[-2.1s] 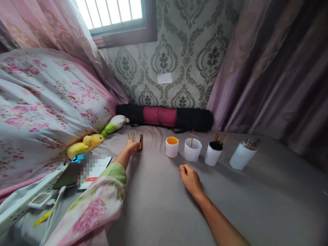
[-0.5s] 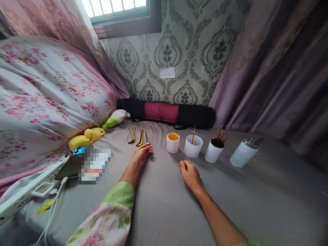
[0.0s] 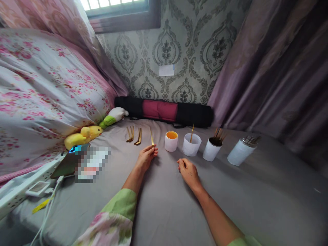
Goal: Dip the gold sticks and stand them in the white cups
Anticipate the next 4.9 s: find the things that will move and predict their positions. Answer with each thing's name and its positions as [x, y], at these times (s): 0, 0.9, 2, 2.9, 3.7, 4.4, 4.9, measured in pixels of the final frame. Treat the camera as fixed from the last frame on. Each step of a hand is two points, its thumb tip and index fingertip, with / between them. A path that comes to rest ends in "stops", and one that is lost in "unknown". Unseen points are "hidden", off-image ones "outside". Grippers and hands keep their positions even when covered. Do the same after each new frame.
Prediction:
gold stick: [152, 139] [163, 144] [182, 153] [182, 157] stops
left hand: [155, 149]/[156, 145] [166, 160]/[166, 155] [174, 170]/[178, 167] [174, 171]/[179, 169] [175, 171]/[177, 169] [174, 174]/[177, 170] [174, 174]/[176, 170]
right hand: [181, 160]/[177, 163] [182, 159]/[178, 160] [186, 155]/[179, 157] [182, 158]/[179, 160] [182, 158]/[178, 158] [185, 153]/[182, 154] [194, 140]/[190, 141]

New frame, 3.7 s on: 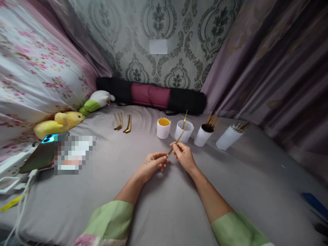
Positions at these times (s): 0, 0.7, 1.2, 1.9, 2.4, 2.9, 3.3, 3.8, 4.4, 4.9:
gold stick: [175, 144] [176, 144] [176, 143] [182, 138] [200, 117] [200, 116] [195, 119] [191, 120] [189, 121] [188, 122]
left hand: [167, 157]/[169, 155] [166, 160]/[169, 156] [166, 160]/[169, 157] [163, 155]/[165, 153] [160, 153]/[163, 151] stops
right hand: [174, 145]/[170, 145] [178, 140]/[175, 141] [188, 126]/[183, 128] [197, 117]/[194, 122] [217, 97]/[213, 102] [215, 96]/[210, 101] [204, 102]/[200, 106] [196, 108]/[193, 111] [193, 110]/[190, 113] [191, 110]/[190, 115]

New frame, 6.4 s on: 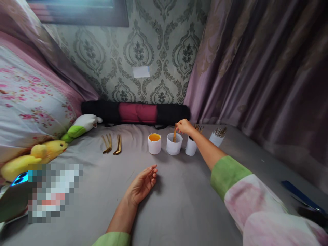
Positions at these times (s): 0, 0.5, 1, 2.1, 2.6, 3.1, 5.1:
left hand: [152, 169]/[155, 166] [152, 169]/[155, 166] [152, 169]/[155, 166] [152, 169]/[155, 166] [152, 169]/[155, 166] [142, 159]/[143, 158] unknown
right hand: [176, 124]/[176, 128] [179, 122]/[179, 125] [180, 122]/[178, 125] [175, 141]/[173, 146] [166, 157]/[165, 163] stops

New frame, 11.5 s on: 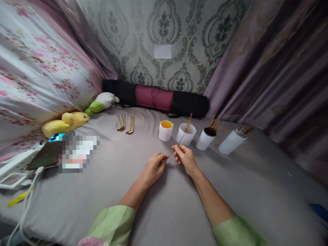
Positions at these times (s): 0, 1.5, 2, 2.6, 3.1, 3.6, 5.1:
gold stick: [176, 146] [177, 147] [177, 147] [177, 148] [177, 148] [178, 147] [197, 132]
right hand: [177, 147]/[173, 148] [178, 147]/[173, 149] [178, 148]/[173, 149] [181, 142]/[177, 144] [188, 131]/[184, 133] [191, 129]/[186, 131] [219, 111]/[214, 116]

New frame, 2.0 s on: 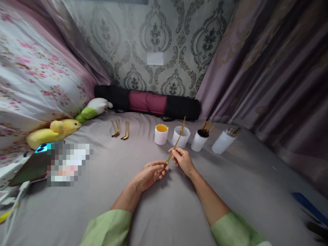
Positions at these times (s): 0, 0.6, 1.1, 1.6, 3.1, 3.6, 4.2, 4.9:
gold stick: [173, 150] [173, 150] [173, 150] [174, 150] [191, 134] [196, 119] [189, 125] [186, 128]
left hand: [165, 167]/[168, 163] [165, 167]/[167, 163] [165, 167]/[166, 163] [165, 168]/[166, 164] [160, 161]/[163, 159] stops
right hand: [174, 151]/[170, 152] [177, 145]/[173, 146] [183, 134]/[179, 136] [185, 132]/[181, 134] [209, 114]/[206, 118] [209, 100]/[206, 105] [195, 112]/[192, 114] [190, 117]/[187, 120]

